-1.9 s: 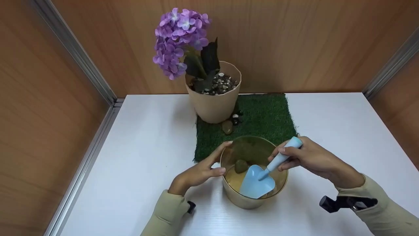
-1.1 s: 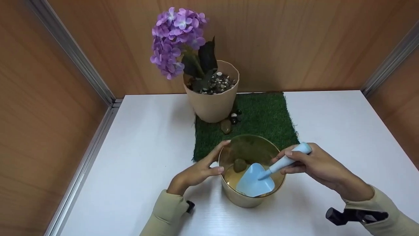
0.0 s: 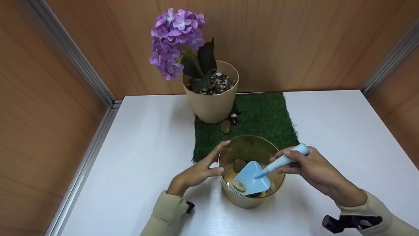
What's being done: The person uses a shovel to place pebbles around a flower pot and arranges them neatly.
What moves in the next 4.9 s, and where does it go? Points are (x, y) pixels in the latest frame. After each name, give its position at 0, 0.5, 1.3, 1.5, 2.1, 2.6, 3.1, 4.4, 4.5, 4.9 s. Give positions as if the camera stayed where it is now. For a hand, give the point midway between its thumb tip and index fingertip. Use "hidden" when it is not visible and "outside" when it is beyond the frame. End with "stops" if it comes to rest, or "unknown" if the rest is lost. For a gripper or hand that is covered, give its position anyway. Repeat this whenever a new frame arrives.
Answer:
light blue shovel: (265, 171) (269, 165) (283, 124) (282, 120) (273, 116) (269, 117) (264, 115) (285, 118) (286, 120) (284, 131)
small pale yellow-green pebble: (239, 186) (241, 179) (254, 129) (255, 123) (251, 114) (248, 115) (244, 115) stops
right hand: (276, 154) (281, 149) (299, 114) (298, 111) (287, 110) (278, 110) (271, 111) (301, 111) (303, 113) (302, 123)

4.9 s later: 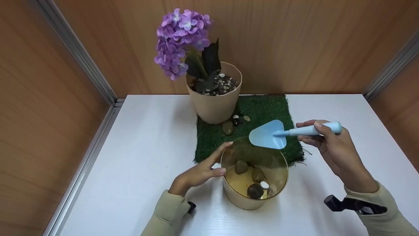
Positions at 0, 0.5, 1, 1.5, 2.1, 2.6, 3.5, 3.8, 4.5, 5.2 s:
light blue shovel: (287, 133) (278, 151) (269, 157) (266, 172) (262, 179) (261, 177) (259, 178) stops
right hand: (306, 125) (292, 142) (276, 152) (260, 174) (254, 186) (252, 179) (251, 177) stops

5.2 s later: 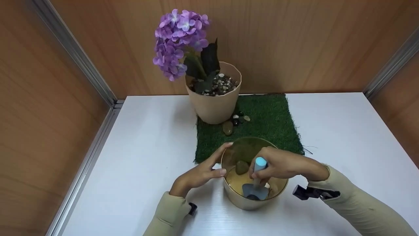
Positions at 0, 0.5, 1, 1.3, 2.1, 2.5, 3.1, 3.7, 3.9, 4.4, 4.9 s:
light blue shovel: (257, 180) (257, 180) (258, 177) (258, 177) (262, 174) (263, 172) (266, 172) stops
large dark pebble: (252, 197) (251, 197) (249, 196) (248, 196) (247, 194) (247, 193) (247, 191) (245, 189) (244, 187) (244, 186) (242, 182)
right hand: (248, 178) (248, 173) (250, 169) (252, 166) (260, 157) (266, 154) (271, 154) (275, 154) (277, 153) stops

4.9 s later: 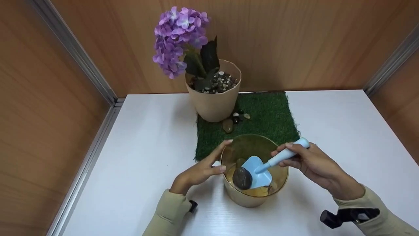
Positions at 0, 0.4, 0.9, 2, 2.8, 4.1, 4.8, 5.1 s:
light blue shovel: (266, 166) (268, 162) (272, 154) (285, 130) (275, 122) (267, 120) (288, 112) (286, 128)
large dark pebble: (242, 178) (244, 172) (248, 161) (262, 135) (254, 124) (243, 126) stops
right hand: (279, 149) (282, 145) (285, 138) (301, 117) (286, 112) (272, 114) (304, 105) (303, 117)

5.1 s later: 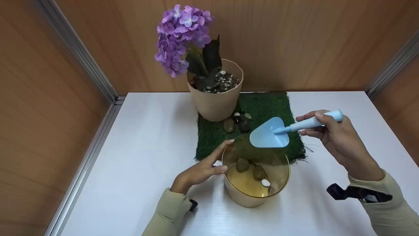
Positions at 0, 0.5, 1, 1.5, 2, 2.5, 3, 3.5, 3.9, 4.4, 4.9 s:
light blue shovel: (289, 129) (271, 162) (268, 169) (264, 176) (264, 174) (265, 174) (262, 181) (261, 179) (260, 177) (259, 176) (262, 170)
small white pebble: (266, 183) (266, 183) (266, 183) (266, 183) (266, 186) (263, 193) hidden hidden hidden hidden hidden
right hand: (305, 118) (271, 154) unknown

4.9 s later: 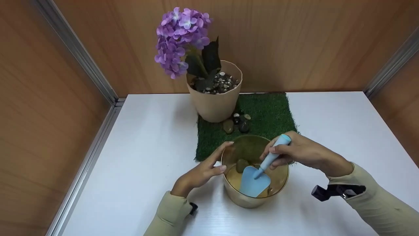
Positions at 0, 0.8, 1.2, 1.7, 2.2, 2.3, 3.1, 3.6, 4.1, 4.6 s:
light blue shovel: (261, 170) (266, 168) (273, 159) (288, 132) (283, 121) (280, 122) (275, 119) (284, 119) (289, 121) (277, 140)
small white pebble: hidden (245, 189) (251, 178) (261, 142) (258, 122) (257, 121) (251, 123) stops
right hand: (263, 154) (274, 151) (283, 142) (302, 118) (296, 112) (293, 114) (281, 116) (297, 113) (307, 113) (294, 130)

